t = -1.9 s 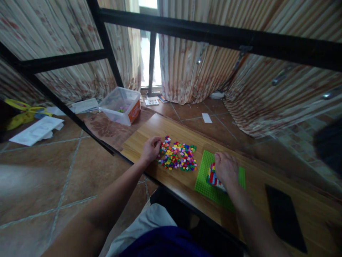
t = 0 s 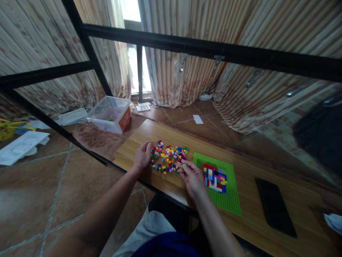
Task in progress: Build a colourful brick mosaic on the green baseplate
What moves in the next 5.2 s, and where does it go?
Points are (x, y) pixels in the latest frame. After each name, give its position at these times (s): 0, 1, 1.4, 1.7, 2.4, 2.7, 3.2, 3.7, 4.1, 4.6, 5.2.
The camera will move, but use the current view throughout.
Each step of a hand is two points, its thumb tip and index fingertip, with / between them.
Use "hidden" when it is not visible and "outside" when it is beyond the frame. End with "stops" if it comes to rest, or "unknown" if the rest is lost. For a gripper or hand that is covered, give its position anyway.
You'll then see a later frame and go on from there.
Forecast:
small lime green brick: (182, 166) (194, 167) (223, 184) (235, 189) (224, 184) (228, 183) (226, 181) hidden hidden hidden hidden
right hand: (183, 164)/(183, 162) (195, 169)/(194, 163) (225, 187)/(224, 185) (237, 191)/(236, 189) (226, 186)/(226, 183) (231, 186)/(230, 182) (229, 179)/(226, 177) (229, 180)/(224, 178) (215, 173)/(218, 164) (204, 172)/(212, 161) (189, 153)/(184, 148)

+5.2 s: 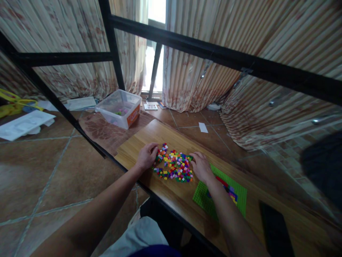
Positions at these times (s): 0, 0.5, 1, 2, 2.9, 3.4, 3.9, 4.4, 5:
small lime green brick: (190, 158) (191, 167) (197, 197) (238, 208) (227, 198) (228, 197) hidden hidden hidden
small dark green brick: hidden hidden (194, 165) (194, 165) (194, 165) (194, 165) (194, 165) (194, 165) (197, 193)
right hand: (193, 161)/(188, 155) (191, 167)/(191, 168) (199, 199)/(199, 197) (240, 211)/(235, 206) (229, 198)/(230, 197) (228, 199)/(230, 198) (229, 192)/(226, 190) (195, 165)/(194, 167) (199, 194)/(198, 192)

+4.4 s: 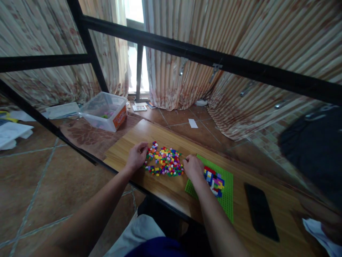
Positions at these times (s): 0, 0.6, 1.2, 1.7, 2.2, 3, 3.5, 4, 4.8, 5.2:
small dark green brick: (185, 159) (188, 184) (221, 191) (217, 188) (222, 188) (220, 186) hidden hidden hidden hidden
right hand: (185, 159)/(184, 161) (190, 185)/(188, 184) (223, 192)/(223, 192) (218, 190)/(218, 189) (226, 187)/(229, 184) (225, 188)/(224, 182) (219, 183)/(225, 181) (217, 182)/(225, 180) (165, 168)/(164, 164) (175, 165)/(172, 161)

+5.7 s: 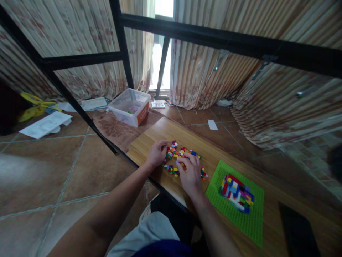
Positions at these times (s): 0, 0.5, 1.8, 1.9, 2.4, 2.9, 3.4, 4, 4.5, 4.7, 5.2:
multicoloured brick cluster: hidden (204, 173) (206, 205) (206, 205) (198, 187) (193, 181) (193, 180) (189, 177) stops
small yellow brick: hidden hidden hidden hidden hidden hidden hidden hidden (201, 181) (206, 188) (254, 211)
left hand: (167, 146)/(170, 144) (167, 146)/(169, 144) (209, 207)/(209, 201) (209, 206)/(207, 201) (202, 189)/(197, 187) (194, 184)/(193, 180) (194, 184)/(194, 181) (188, 179)/(190, 174) (188, 179)/(190, 173) (189, 182)/(191, 176) (190, 182)/(190, 174)
right hand: (179, 163)/(177, 161) (210, 172)/(206, 170) (215, 208)/(209, 197) (214, 206)/(207, 197) (204, 184)/(202, 183) (203, 184)/(199, 176) (197, 183)/(193, 178) (199, 178)/(194, 172) (201, 182)/(199, 173) (207, 190)/(204, 186) (256, 214)/(250, 207)

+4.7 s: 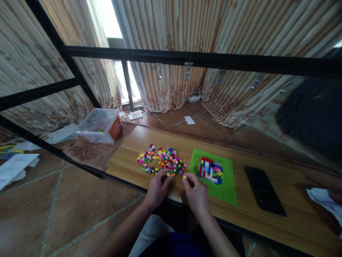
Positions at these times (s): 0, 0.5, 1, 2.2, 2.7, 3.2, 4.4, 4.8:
small yellow brick: (184, 177) (224, 181) (220, 175) (219, 172) hidden hidden hidden hidden
right hand: (184, 179)/(182, 176) (224, 183)/(222, 180) (222, 177)/(219, 175) (222, 172)/(222, 169) (224, 174)/(226, 172) (176, 177)/(174, 176) (174, 177)/(170, 177) (177, 173)/(173, 172)

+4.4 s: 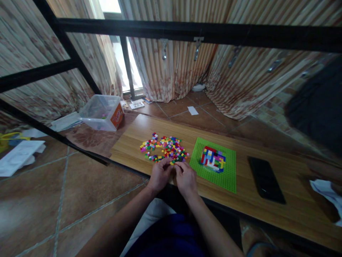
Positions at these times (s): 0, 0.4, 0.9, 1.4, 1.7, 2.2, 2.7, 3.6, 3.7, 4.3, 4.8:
multicoloured brick cluster: (173, 163) (173, 163) (173, 163) (174, 163) (184, 166) (204, 153) (207, 155) (206, 153) (205, 152) (207, 155) (207, 159)
small green brick: hidden hidden hidden hidden (207, 173) (239, 179) (236, 178) (235, 179) (234, 178) (233, 178) hidden
left hand: (173, 166)/(175, 162) (173, 166)/(175, 160) (175, 165)/(175, 161) (173, 166)/(172, 162) (184, 168)/(182, 167) (199, 154)/(202, 152) (204, 158)/(204, 159) (204, 150)/(204, 149) (204, 151)/(204, 150) (205, 152)/(206, 151) (182, 155)/(185, 152)
right hand: (177, 164)/(173, 165) (180, 161)/(175, 160) (175, 162)/(171, 162) (183, 164)/(177, 159) (208, 177)/(202, 173) (241, 184)/(236, 181) (237, 185)/(233, 181) (236, 185)/(232, 181) (236, 185)/(232, 181) (234, 185)/(230, 180) (225, 178)/(228, 171)

